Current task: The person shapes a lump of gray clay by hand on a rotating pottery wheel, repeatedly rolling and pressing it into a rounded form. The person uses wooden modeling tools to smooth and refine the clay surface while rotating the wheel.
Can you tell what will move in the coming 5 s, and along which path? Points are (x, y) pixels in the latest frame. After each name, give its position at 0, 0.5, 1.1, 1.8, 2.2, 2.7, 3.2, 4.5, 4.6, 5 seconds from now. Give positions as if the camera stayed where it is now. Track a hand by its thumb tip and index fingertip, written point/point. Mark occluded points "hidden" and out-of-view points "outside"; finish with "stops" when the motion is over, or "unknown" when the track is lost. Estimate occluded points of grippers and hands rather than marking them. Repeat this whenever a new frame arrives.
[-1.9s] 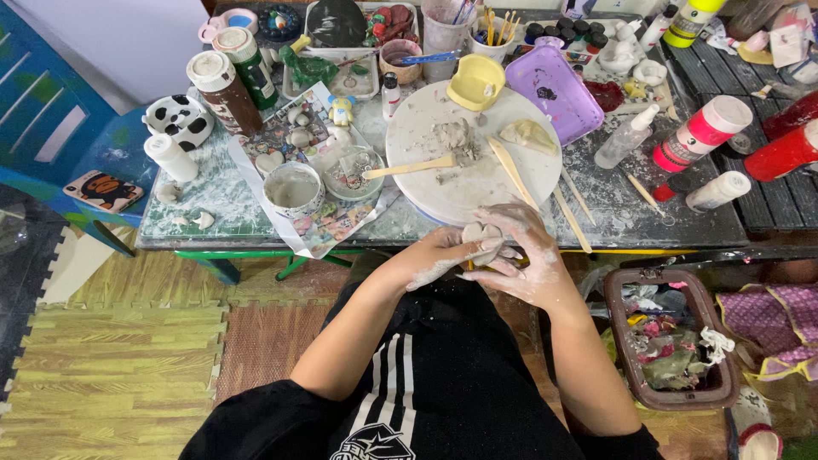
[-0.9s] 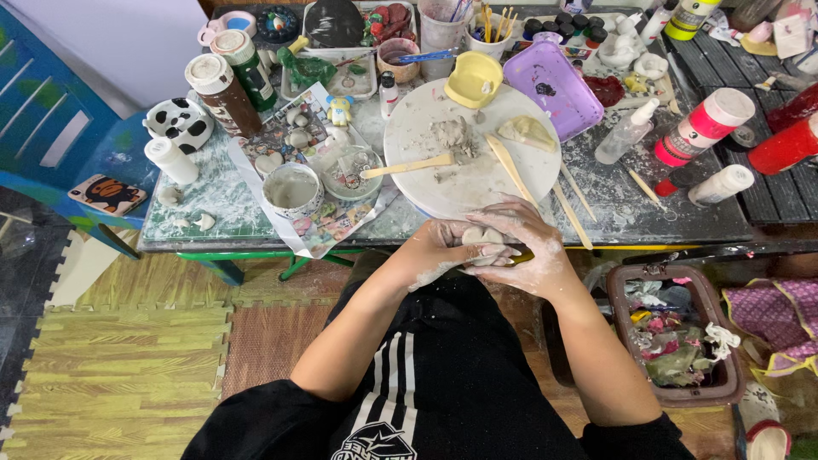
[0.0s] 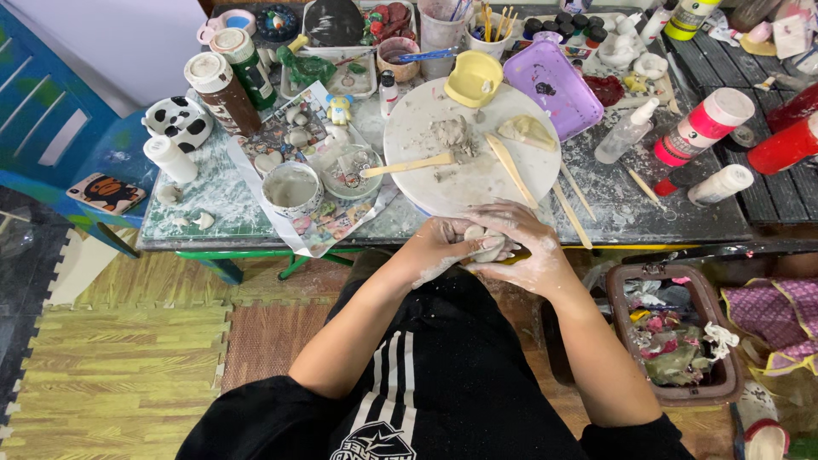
left hand: (486, 243)/(494, 232) (487, 246)/(489, 250) (484, 226)/(496, 234) (477, 221)/(491, 228) (467, 214)/(488, 229) (490, 243)/(500, 222) (490, 244)/(501, 231) (485, 259)/(481, 197) (482, 265)/(484, 192) (491, 263)/(489, 190)
right hand: (473, 269)/(472, 217) (473, 273)/(477, 217) (477, 261)/(493, 221) (478, 256)/(491, 215) (477, 268)/(501, 203) (489, 263)/(496, 216) (486, 257)/(486, 218) (497, 260)/(487, 244) (498, 264)/(491, 223) (496, 259)/(489, 244)

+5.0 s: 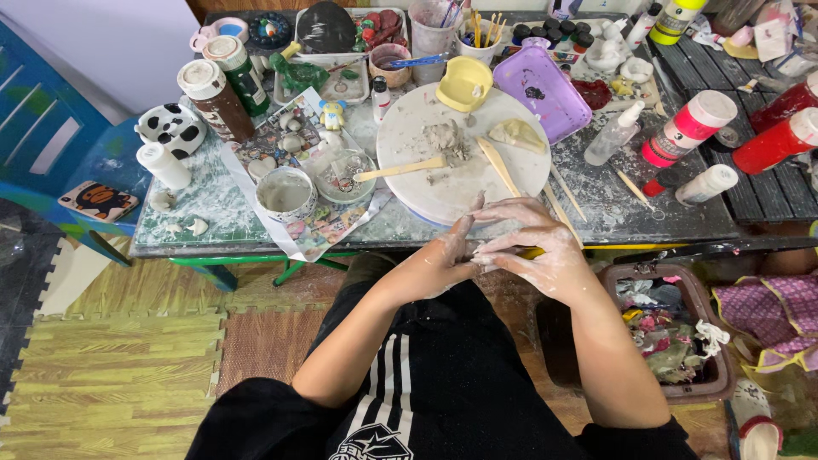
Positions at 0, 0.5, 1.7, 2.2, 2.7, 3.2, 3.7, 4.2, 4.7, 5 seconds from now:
small gray clay heart: (486, 235) (486, 249) (481, 246) (475, 241) (470, 239) (473, 242) (476, 238) (478, 240) (474, 233) (474, 232)
left hand: (485, 266)/(482, 195) (475, 250)/(492, 234) (472, 244)/(486, 239) (473, 243)/(480, 215) (463, 230)/(478, 230) (477, 241)/(485, 234) (479, 247)/(487, 238) (473, 237)/(479, 244) (466, 232)/(476, 233) (467, 225)/(470, 240)
right hand: (489, 263)/(483, 248) (503, 246)/(495, 229) (521, 236)/(503, 216) (491, 261)/(478, 253) (481, 260)/(497, 235) (465, 266)/(494, 229) (469, 259)/(494, 229) (469, 258)/(489, 220) (467, 264)/(489, 228) (471, 262)/(499, 226)

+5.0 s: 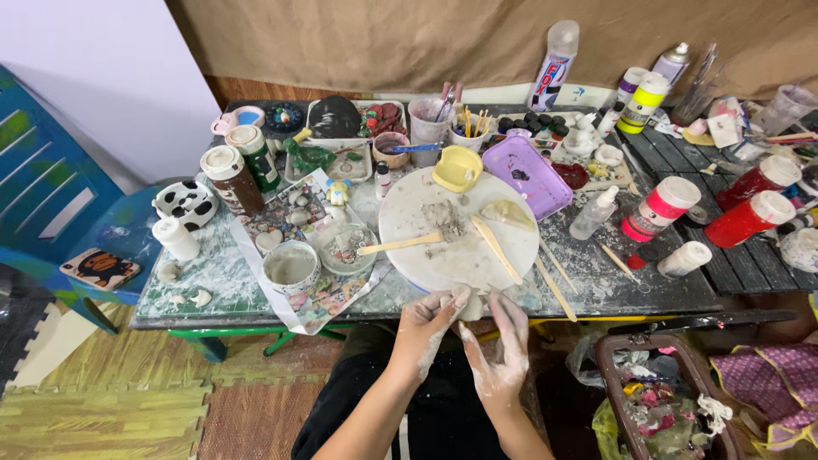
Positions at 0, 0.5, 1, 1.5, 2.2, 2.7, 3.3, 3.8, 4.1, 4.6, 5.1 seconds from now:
small gray clay heart: (469, 303) (459, 302) (459, 302) (455, 298) (471, 296) (476, 294) (478, 296) (489, 295) (477, 295) (472, 297) (467, 299)
left hand: (463, 295)/(466, 310) (466, 309)/(468, 296) (468, 307)/(470, 292) (464, 305)/(466, 290) (461, 297)/(469, 288) (468, 297)/(475, 288) (471, 295)/(474, 294) (465, 297)/(473, 284) (453, 296)/(459, 278) (447, 301)/(451, 282) (459, 307)/(457, 281)
right hand: (467, 332)/(493, 298) (465, 335)/(480, 302) (467, 335)/(480, 305) (470, 333)/(475, 299) (459, 318)/(482, 285) (458, 308)/(482, 274) (461, 307)/(487, 281) (475, 305)/(504, 280) (466, 312)/(495, 280) (464, 317)/(491, 280) (468, 321)/(484, 289)

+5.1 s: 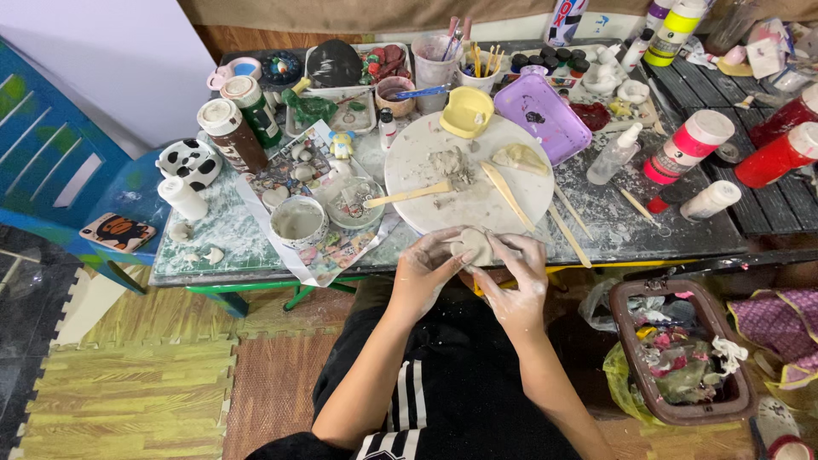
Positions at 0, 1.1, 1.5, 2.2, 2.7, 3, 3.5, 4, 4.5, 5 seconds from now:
small gray clay heart: (473, 248) (487, 225) (494, 218) (481, 216) stops
round yellow sponge: (521, 157) (521, 157) (521, 157) (514, 158) (513, 186) (485, 202) (480, 219) (497, 233) (502, 237) (503, 225)
wooden modeling knife: (509, 197) (526, 210) (535, 209) (490, 195) stops
left hand: (465, 257)/(463, 231) (485, 254)/(482, 212) (495, 240)/(488, 204) (479, 249)/(483, 213) (477, 258)/(478, 222) (477, 266)/(469, 230) (474, 261)/(455, 211) (468, 236)/(471, 216) (477, 227)/(467, 190) (498, 250)/(487, 215)
right hand: (474, 271)/(491, 237) (542, 241)/(544, 228) (550, 236)/(551, 222) (520, 166)/(534, 130) (503, 190)/(500, 177) (485, 208)/(474, 194) (497, 225)/(476, 219) (512, 226)/(505, 209) (513, 230)/(509, 209) (530, 215)/(525, 211)

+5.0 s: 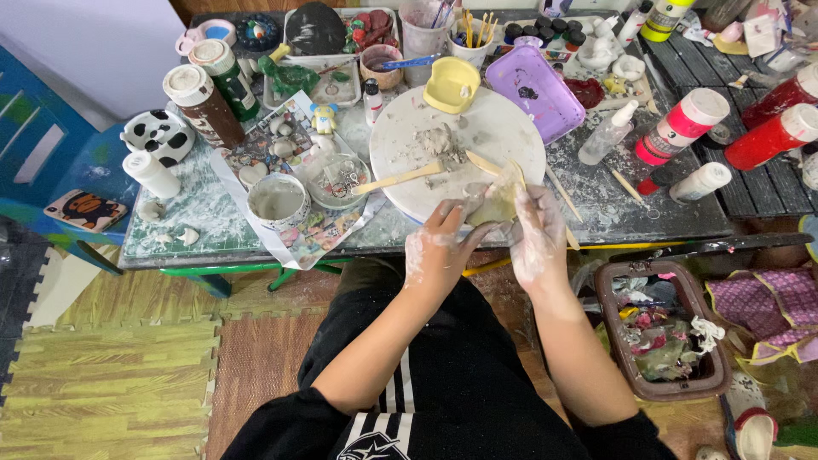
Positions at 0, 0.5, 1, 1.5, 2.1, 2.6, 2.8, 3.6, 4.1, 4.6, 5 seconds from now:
round yellow sponge: (496, 204) (488, 217) (479, 225) (479, 223) (478, 246) (484, 262) (477, 278) (313, 251) (239, 190) (253, 176) (465, 155)
left hand: (489, 230)/(479, 193) (489, 241)/(478, 212) (469, 223)/(463, 203) (444, 203)/(450, 214) (457, 214)/(466, 218) (474, 246)/(473, 229) (470, 255)/(475, 242) (294, 240)/(286, 214) (207, 231)/(213, 218) (229, 235)/(229, 221) (373, 233)/(356, 201)
right hand: (524, 193)/(518, 189) (508, 197)/(498, 208) (492, 217)/(487, 221) (520, 214)/(514, 199) (471, 266)/(483, 224) (485, 268)/(486, 241) (508, 268)/(469, 250) (335, 229)/(317, 229) (263, 195)/(256, 183) (276, 185)/(268, 164) (475, 158)/(481, 145)

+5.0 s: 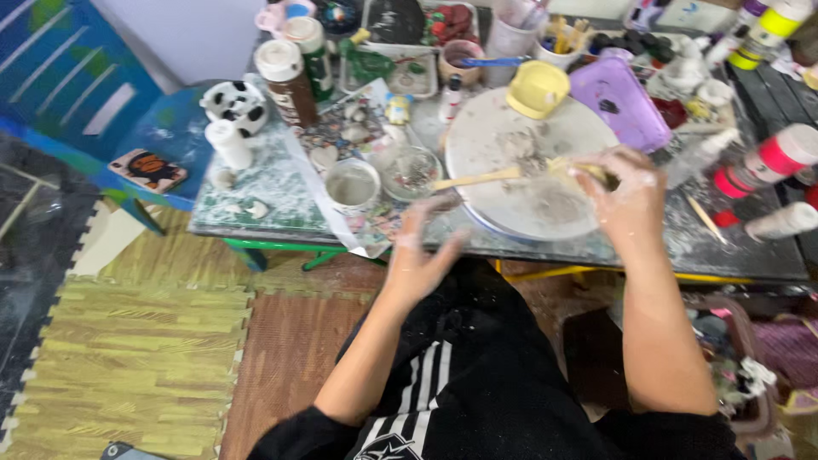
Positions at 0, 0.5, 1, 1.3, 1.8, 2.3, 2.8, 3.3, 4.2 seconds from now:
small gray clay heart: (560, 204) (552, 209) (539, 217) (537, 213) (536, 214) (547, 216) stops
round yellow sponge: (584, 172) (613, 206) (567, 209) (577, 215) (565, 191) (553, 208) (570, 219) (587, 222) (574, 215)
left hand: (462, 236)/(450, 202) (566, 231)/(552, 170) (547, 236)/(539, 175) (544, 228)/(530, 178) (536, 233)/(525, 185) (536, 243)/(519, 176) (531, 242)/(520, 179) (537, 244)/(524, 183) (539, 246)/(523, 186)
right hand: (573, 175)/(581, 162) (601, 210)/(597, 191) (569, 218)/(562, 204) (574, 227)/(579, 203) (562, 200)/(560, 180) (562, 218)/(551, 206) (577, 230)/(567, 215) (595, 233)/(581, 215) (585, 228)/(573, 215)

